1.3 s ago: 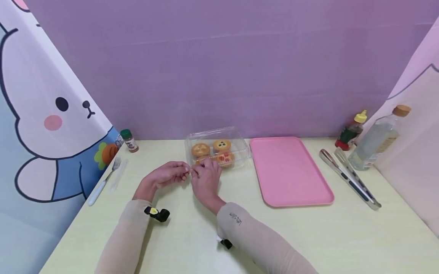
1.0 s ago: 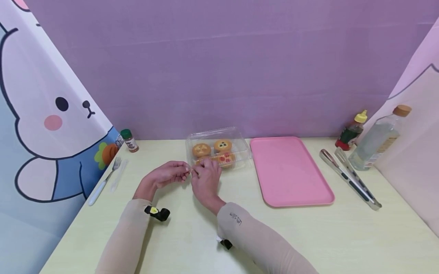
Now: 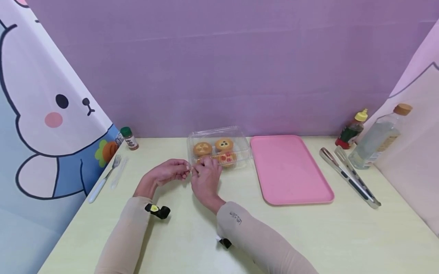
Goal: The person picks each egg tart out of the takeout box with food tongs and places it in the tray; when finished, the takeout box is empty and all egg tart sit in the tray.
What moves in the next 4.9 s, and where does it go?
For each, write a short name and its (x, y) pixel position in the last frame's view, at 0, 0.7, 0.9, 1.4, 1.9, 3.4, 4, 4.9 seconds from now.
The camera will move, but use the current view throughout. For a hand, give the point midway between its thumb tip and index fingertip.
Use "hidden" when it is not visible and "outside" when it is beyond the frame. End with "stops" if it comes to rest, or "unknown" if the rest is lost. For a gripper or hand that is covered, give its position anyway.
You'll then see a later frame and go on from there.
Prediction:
clear plastic takeout box: (219, 148) (220, 148) (220, 147) (221, 147) (222, 144) (220, 138) stops
right hand: (190, 166) (189, 149) (190, 146) (191, 135) (188, 123) (188, 105) (201, 106) (333, 154)

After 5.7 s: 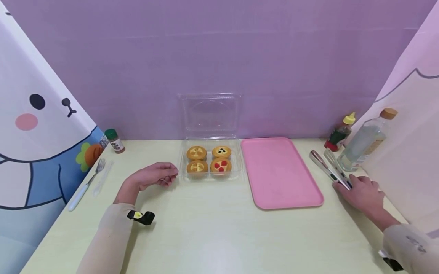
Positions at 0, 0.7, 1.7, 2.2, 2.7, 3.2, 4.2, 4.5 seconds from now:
metal food tongs: (340, 177) (340, 178) (333, 155) (313, 150) (291, 148) (277, 148) (230, 150) (226, 150)
right hand: (343, 181) (342, 184) (339, 163) (318, 158) (298, 155) (283, 153) (238, 155) (231, 155)

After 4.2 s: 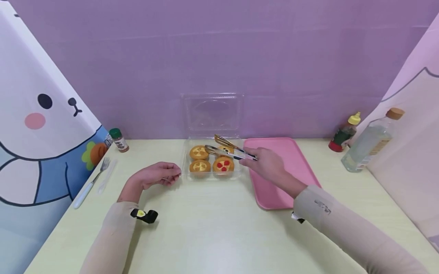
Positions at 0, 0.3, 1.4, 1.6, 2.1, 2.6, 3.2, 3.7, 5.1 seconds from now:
metal food tongs: (233, 150) (228, 150) (218, 151) stops
right hand: (240, 154) (234, 155) (224, 154) (225, 153) (225, 154) (224, 157) stops

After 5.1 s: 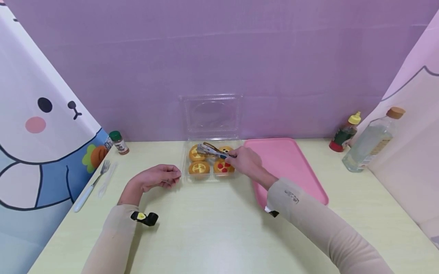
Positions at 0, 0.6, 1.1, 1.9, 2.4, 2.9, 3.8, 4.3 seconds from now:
metal food tongs: (219, 151) (218, 152) (220, 150) (235, 143) (262, 136) (281, 141) (280, 150) (279, 150)
egg tart with yellow topping: (198, 153) (198, 153) (198, 151) (212, 142) (238, 133) (257, 136) (259, 148) (258, 148)
right hand: (224, 160) (225, 158) (226, 156) (245, 149) (273, 144) (292, 147) (292, 158) (290, 158)

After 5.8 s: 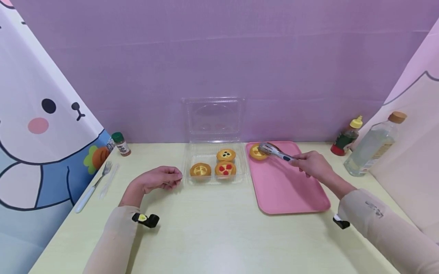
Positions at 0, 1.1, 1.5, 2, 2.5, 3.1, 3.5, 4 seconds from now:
metal food tongs: (280, 154) (282, 141) (266, 150) (254, 151) (247, 151) (242, 153) stops
right hand: (290, 161) (289, 148) (275, 155) (261, 155) (253, 156) (249, 157) stops

